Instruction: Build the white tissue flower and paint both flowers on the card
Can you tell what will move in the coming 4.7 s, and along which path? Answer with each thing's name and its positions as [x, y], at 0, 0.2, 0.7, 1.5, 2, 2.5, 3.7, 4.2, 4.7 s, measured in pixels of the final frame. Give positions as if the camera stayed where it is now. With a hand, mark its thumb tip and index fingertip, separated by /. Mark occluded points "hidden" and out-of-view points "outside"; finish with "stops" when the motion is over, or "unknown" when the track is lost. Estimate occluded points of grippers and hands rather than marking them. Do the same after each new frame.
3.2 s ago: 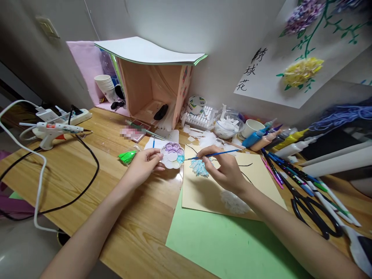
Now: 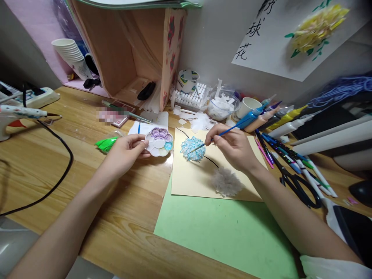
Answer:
white flower-shaped paint palette: [159, 143] [160, 143] [159, 143] [163, 146] [164, 146] [162, 145] [163, 146] [165, 148] [165, 148]
blue-handled paintbrush: [216, 137] [216, 138] [213, 143] [212, 144] [211, 143] [224, 136] [223, 136] [213, 145] [224, 134]
right hand: [213, 136]/[207, 143] [208, 142]/[203, 148] [205, 146]/[200, 152] [204, 146]/[195, 150] [203, 144]/[194, 149] [219, 135]/[210, 144] [218, 134]/[210, 143] [203, 148]/[195, 152] [224, 126]/[215, 138]

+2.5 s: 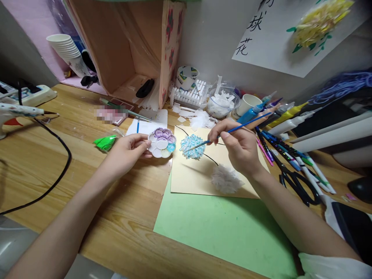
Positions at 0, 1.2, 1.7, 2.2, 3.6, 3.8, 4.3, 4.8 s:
blue-handled paintbrush: [224, 133] [222, 133] [212, 142] [223, 131] [212, 141] [213, 142] [220, 133] [224, 127]
left hand: [154, 142]/[153, 140] [154, 143]/[153, 140] [157, 144]/[155, 142] [156, 144]/[155, 142] [161, 145]/[157, 143] stops
right hand: [218, 132]/[210, 142] [217, 131]/[209, 140] [202, 145]/[194, 150] [224, 124]/[215, 136] [203, 144]/[195, 150] [203, 145]/[197, 150] [219, 129]/[207, 140] [216, 125]/[210, 140]

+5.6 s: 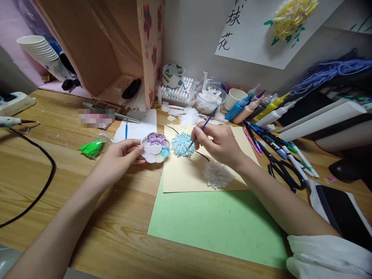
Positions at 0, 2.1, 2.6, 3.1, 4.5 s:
blue-handled paintbrush: [202, 129] [205, 135] [205, 136] [210, 133] [197, 151]
right hand: [193, 130]/[193, 143] [201, 141]/[195, 146] [203, 142]/[197, 146] [206, 137]/[201, 143] [193, 152]/[186, 158]

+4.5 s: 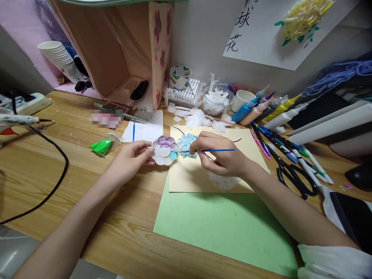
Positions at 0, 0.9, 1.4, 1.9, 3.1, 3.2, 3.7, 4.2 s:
blue-handled paintbrush: [205, 151] [205, 138] [228, 116] [219, 121] [231, 118] [231, 122] [208, 148] [223, 120]
right hand: [200, 153]/[193, 158] [199, 137]/[192, 146] [222, 113]/[215, 129] [213, 117]/[211, 136] [226, 114]/[218, 129] [224, 119]/[216, 134] [199, 149]/[194, 157] [226, 110]/[215, 125]

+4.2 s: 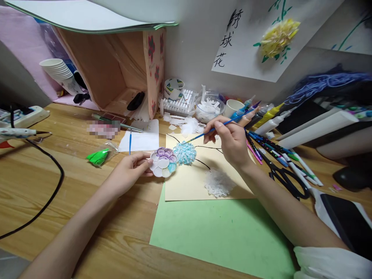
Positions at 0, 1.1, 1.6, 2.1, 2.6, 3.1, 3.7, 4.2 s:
white flower-shaped paint palette: [163, 163] [171, 173] [172, 173] [170, 170] [167, 165] stops
blue-handled paintbrush: [213, 130] [206, 131] [212, 127] [215, 128] [208, 155] [206, 157] [208, 146] [211, 154]
left hand: [160, 159]/[158, 159] [167, 168]/[165, 170] [167, 168]/[166, 170] [165, 166]/[164, 168] [163, 161]/[161, 162] [160, 160]/[158, 160] [161, 160]/[159, 162] [162, 161]/[162, 162]
right hand: [215, 121]/[206, 134] [203, 126]/[197, 138] [207, 124]/[200, 136] [212, 123]/[204, 135] [199, 156]/[193, 165] [198, 159]/[192, 167] [204, 144]/[197, 155] [202, 155]/[197, 167]

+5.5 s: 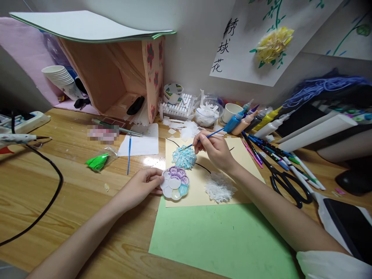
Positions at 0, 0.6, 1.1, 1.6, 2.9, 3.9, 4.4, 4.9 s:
white flower-shaped paint palette: [174, 183] [175, 183] [160, 162] [175, 181] stops
blue-handled paintbrush: [205, 138] [211, 134] [235, 143] [229, 148] [226, 149] [226, 149] [229, 182] [226, 187]
left hand: [172, 178]/[170, 180] [170, 177]/[169, 180] [154, 161]/[151, 161] [170, 174]/[167, 177] [175, 174]/[171, 177] [174, 176]/[172, 177] [172, 175]/[169, 177] [170, 175]/[168, 176]
right hand: [199, 134]/[194, 147] [211, 126]/[202, 139] [244, 139]/[237, 141] [230, 145]/[227, 148] [227, 146]/[224, 148] [233, 145]/[231, 146] [223, 183]/[213, 191] [221, 186]/[214, 194]

